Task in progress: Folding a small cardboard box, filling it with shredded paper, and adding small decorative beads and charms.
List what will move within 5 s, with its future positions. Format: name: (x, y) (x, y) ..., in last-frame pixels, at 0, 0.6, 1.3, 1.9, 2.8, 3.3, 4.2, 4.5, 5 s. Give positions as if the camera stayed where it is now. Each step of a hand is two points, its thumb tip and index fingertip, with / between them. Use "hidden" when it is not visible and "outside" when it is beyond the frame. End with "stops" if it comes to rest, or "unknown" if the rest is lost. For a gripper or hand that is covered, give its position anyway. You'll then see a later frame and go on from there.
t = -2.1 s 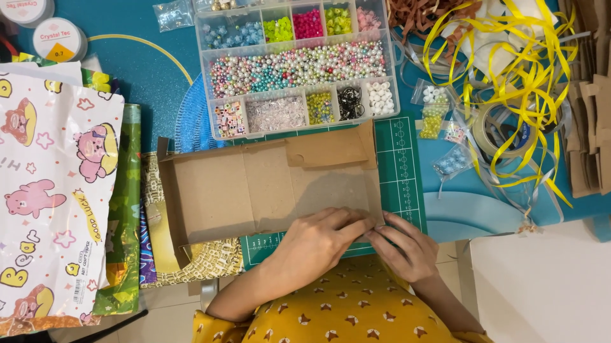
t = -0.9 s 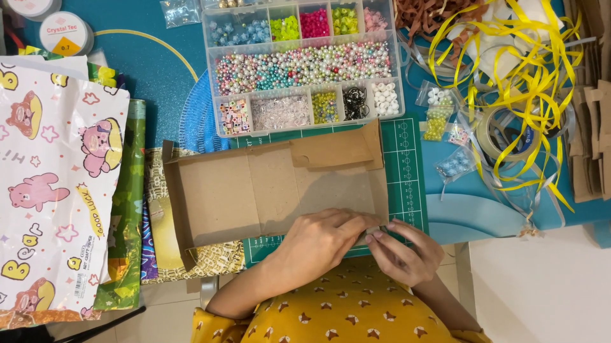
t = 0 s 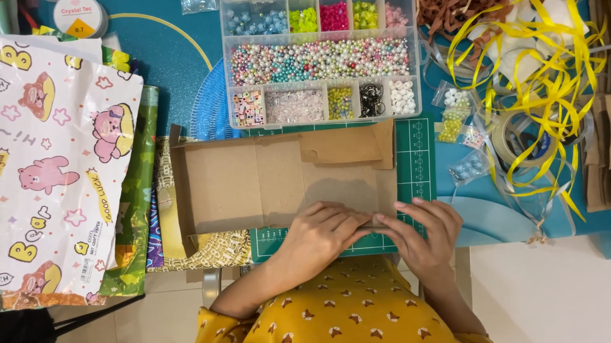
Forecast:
small brown cardboard box: (284, 183) (287, 182) (288, 181) (293, 183) (307, 187) (308, 187) (312, 186) stops
left hand: (370, 236)/(365, 219) (337, 266)/(333, 206) (272, 228)/(260, 235) (292, 235)/(288, 227) (314, 240)/(315, 226) (313, 242)/(324, 229) (320, 243)/(325, 223) (316, 240)/(329, 229) (313, 242)/(306, 227)
right hand: (376, 223)/(381, 214) (370, 227)/(380, 221) (332, 227)/(333, 225) (327, 232)/(325, 232) (329, 246)/(335, 252) (333, 248)/(341, 256) (336, 239)/(338, 236) (334, 234)/(345, 230) (328, 232)/(330, 231)

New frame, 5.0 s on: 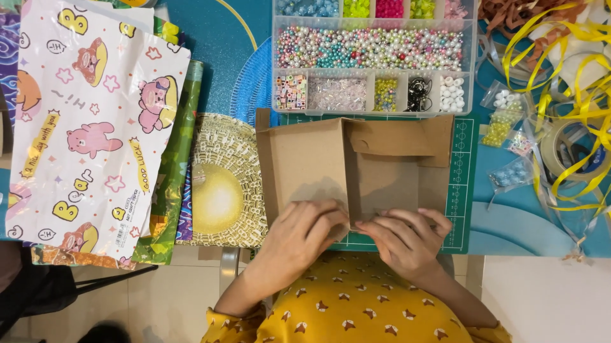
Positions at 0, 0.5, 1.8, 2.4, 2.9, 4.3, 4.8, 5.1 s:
small brown cardboard box: (351, 173) (356, 173) (369, 177) (374, 175) (377, 175) (371, 176) (372, 173) (386, 169)
left hand: (343, 231)/(339, 216) (280, 233)/(271, 216) (281, 249)/(281, 245) (294, 244)/(289, 235) (296, 242)/(298, 227) (289, 241)/(297, 235) (288, 240)/(297, 226) (315, 224)/(317, 223)
right hand: (359, 223)/(361, 222) (378, 215)/(368, 221) (309, 268)/(312, 268) (302, 255)/(302, 251) (308, 257)/(314, 261) (309, 239)/(321, 232) (371, 216)/(374, 206) (375, 118)/(366, 54)

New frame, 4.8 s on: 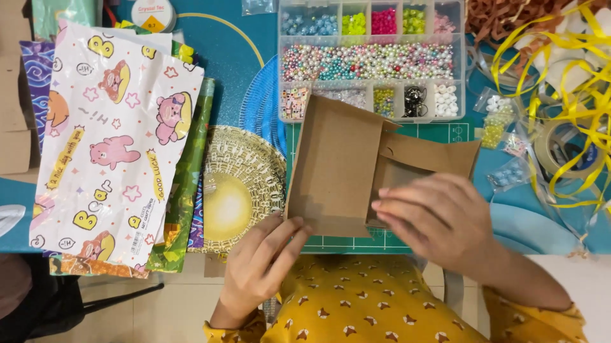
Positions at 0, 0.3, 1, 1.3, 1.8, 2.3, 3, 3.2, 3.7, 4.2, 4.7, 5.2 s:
small brown cardboard box: (374, 173) (387, 166) (384, 147) (405, 168) (400, 182) (406, 184) (407, 183) (398, 183) (395, 185) (396, 184) (393, 183) (389, 180)
left hand: (298, 238)/(306, 225) (324, 221)/(325, 219) (377, 301)/(349, 220) (358, 265)/(335, 224) (372, 243)/(351, 198) (354, 230)/(359, 236) (363, 243)/(370, 244) (378, 243)/(382, 229) (375, 232)/(385, 227) (380, 235)/(377, 236) (377, 235)/(375, 236) (377, 237)/(385, 234)
right hand: (375, 215)/(378, 204) (375, 123)/(363, 64) (476, 81)/(483, 85) (512, 160)/(530, 168) (455, 219)/(477, 191) (405, 232)/(418, 227) (391, 228)/(397, 223) (396, 233)/(397, 222) (372, 268)/(387, 242) (394, 244)/(390, 250) (393, 238)/(387, 248) (387, 235)/(395, 241)

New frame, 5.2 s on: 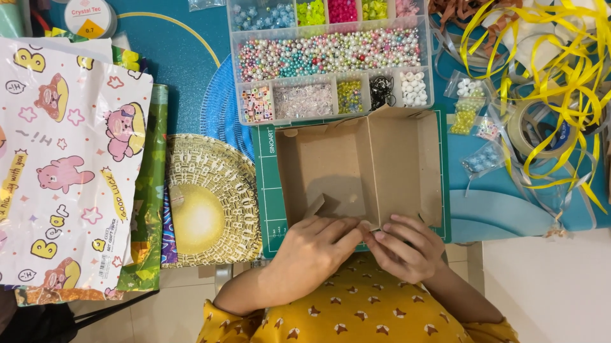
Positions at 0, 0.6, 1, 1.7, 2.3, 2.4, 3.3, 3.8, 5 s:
small brown cardboard box: (363, 173) (361, 174) (361, 174) (361, 173) (358, 172) (357, 172) (357, 171) (360, 174) (345, 175)
left hand: (353, 234)/(360, 231) (329, 251)/(311, 198) (290, 239)/(299, 218) (277, 237)/(295, 221) (261, 244)/(291, 221) (268, 243)/(291, 221) (293, 244)/(297, 226) (294, 236)/(300, 226) (396, 279)/(386, 243)
right hand: (365, 229)/(373, 236) (353, 236)/(360, 216) (355, 226)/(362, 222) (329, 238)/(328, 233) (306, 244)/(298, 236) (302, 245)/(297, 235) (311, 244)/(303, 237) (315, 250)/(303, 240) (446, 244)/(440, 232)

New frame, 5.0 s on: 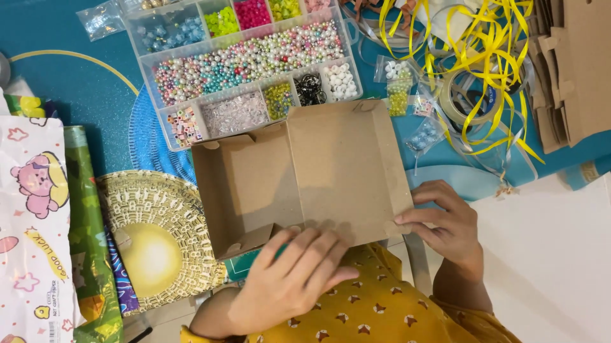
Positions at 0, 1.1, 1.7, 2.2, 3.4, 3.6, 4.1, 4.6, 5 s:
small brown cardboard box: (298, 179) (283, 179) (278, 178) (278, 179) (278, 183) (286, 181) (295, 156) (282, 143) (285, 150)
left hand: (359, 275)/(343, 242) (358, 242)/(361, 235) (370, 241)/(366, 223) (356, 235)/(371, 223) (368, 246)/(353, 234) (254, 236)/(291, 205) (257, 252)/(247, 247) (321, 233)/(314, 230) (262, 234)/(252, 218)
right hand: (405, 227)/(397, 217) (399, 252)/(388, 217) (377, 229)/(387, 227) (374, 237)/(376, 243) (377, 219)/(372, 221) (382, 205)/(384, 210) (404, 81)/(381, 101) (322, 33)/(310, 33) outside

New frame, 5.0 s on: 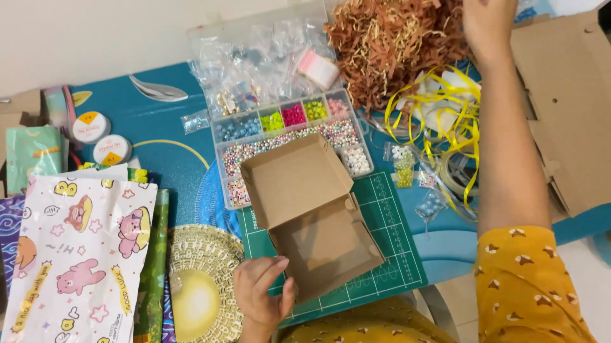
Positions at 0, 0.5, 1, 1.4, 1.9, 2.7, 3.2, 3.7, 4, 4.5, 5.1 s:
bunch of brown shredded paper: (444, 17) outside outside (388, 72) (321, 217) (303, 227) (293, 217) (296, 220) (299, 221) (297, 225) (290, 225)
left hand: (289, 280)/(282, 265) (280, 241)/(274, 225) (275, 239)/(273, 221) (288, 211)/(267, 162) (316, 235)/(306, 192) (300, 245)/(283, 195) (265, 232)/(266, 204) (286, 240)/(268, 191) (293, 245)/(271, 186) (273, 251)/(269, 233) (280, 251)/(258, 194)
right hand: outside outside outside (424, 33)/(383, 53) (342, 208)/(331, 184) (347, 223)/(336, 209) (361, 259)/(359, 248) (327, 245)/(324, 196) (334, 218)/(329, 190) (354, 227)/(343, 196) (360, 240)/(347, 235)

